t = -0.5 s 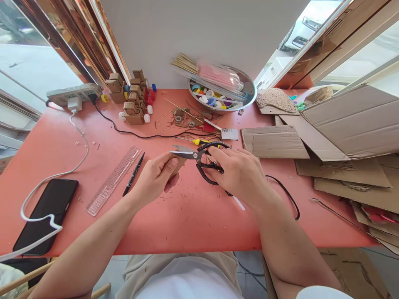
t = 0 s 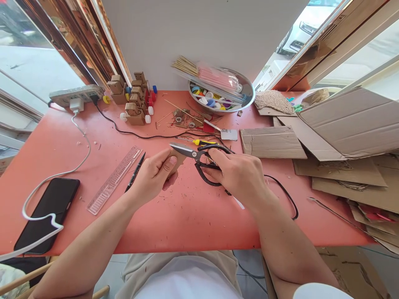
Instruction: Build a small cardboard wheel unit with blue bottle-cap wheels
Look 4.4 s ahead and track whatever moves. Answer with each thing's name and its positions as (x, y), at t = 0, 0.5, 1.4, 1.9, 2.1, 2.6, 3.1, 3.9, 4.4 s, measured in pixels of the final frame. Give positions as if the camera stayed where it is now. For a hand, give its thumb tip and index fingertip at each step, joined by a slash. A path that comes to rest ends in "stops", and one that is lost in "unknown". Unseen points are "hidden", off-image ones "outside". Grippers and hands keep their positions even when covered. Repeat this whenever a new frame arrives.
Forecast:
black-handled scissors: (202, 158) (214, 145) (248, 129) (253, 129) (251, 129) (248, 129) (197, 163) (187, 184) (187, 184)
rectangular cardboard strip: (176, 161) (187, 163) (189, 147) (193, 144) (192, 145) (190, 149) (169, 160) (176, 186) (177, 189)
left hand: (185, 153)/(168, 171) (187, 169)/(188, 151) (173, 147)/(161, 161) (160, 133)/(160, 148) (166, 142)/(163, 150) (170, 146)/(160, 152) (159, 139)/(153, 146) (178, 159)/(169, 165) (180, 160)/(168, 166)
right hand: (198, 159)/(203, 157) (183, 164)/(200, 158) (203, 147)/(226, 144) (205, 144)/(228, 144) (205, 147)/(226, 145) (203, 149)/(224, 147) (177, 177)/(194, 174) (169, 188)/(181, 192) (176, 186)/(187, 194)

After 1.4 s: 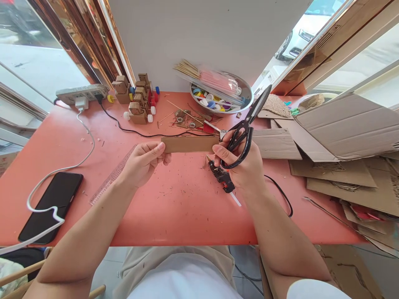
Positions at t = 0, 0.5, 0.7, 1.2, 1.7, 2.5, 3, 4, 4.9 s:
black-handled scissors: (246, 129) (249, 129) (247, 129) (244, 129) (196, 159) (186, 177) (185, 177) (184, 178) (246, 141)
rectangular cardboard strip: (190, 145) (194, 142) (192, 143) (191, 146) (170, 157) (177, 181) (177, 184) (176, 183) (156, 166)
thin printed cardboard sliver: hidden hidden hidden hidden hidden hidden hidden (288, 218) (254, 198)
left hand: (175, 144)/(163, 158) (163, 131)/(162, 145) (168, 139)/(165, 148) (172, 143)/(162, 149) (162, 136)/(155, 144) (179, 156)/(171, 162) (181, 156)/(169, 163) (182, 155)/(167, 164) (155, 133)/(141, 144)
right hand: (203, 144)/(225, 143) (205, 142)/(227, 143) (205, 144)/(225, 144) (203, 146)/(223, 146) (178, 171)/(194, 171) (171, 181)/(181, 187) (178, 178)/(187, 190) (175, 176)/(182, 195) (234, 150)/(240, 149)

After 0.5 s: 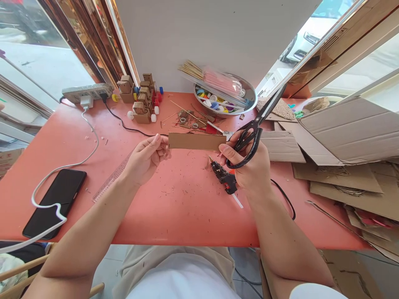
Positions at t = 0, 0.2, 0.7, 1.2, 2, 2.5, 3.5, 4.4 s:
black-handled scissors: (254, 130) (252, 130) (250, 129) (201, 159) (191, 177) (191, 176) (189, 177) (249, 142)
rectangular cardboard strip: (197, 142) (196, 143) (194, 147) (173, 156) (179, 181) (180, 183) (179, 183) (159, 166)
thin printed cardboard sliver: hidden hidden hidden hidden hidden hidden (291, 221) (257, 200)
left hand: (167, 130)/(166, 145) (172, 139)/(168, 147) (175, 143)/(165, 148) (166, 136)/(159, 143) (183, 155)/(174, 161) (184, 156)/(172, 162) (185, 155)/(170, 163) (159, 133)/(144, 143)
right hand: (209, 142)/(230, 143) (209, 145)/(228, 145) (206, 146)/(227, 146) (181, 171)/(197, 171) (174, 180)/(183, 187) (182, 178)/(189, 190) (178, 175)/(184, 194) (237, 151)/(243, 150)

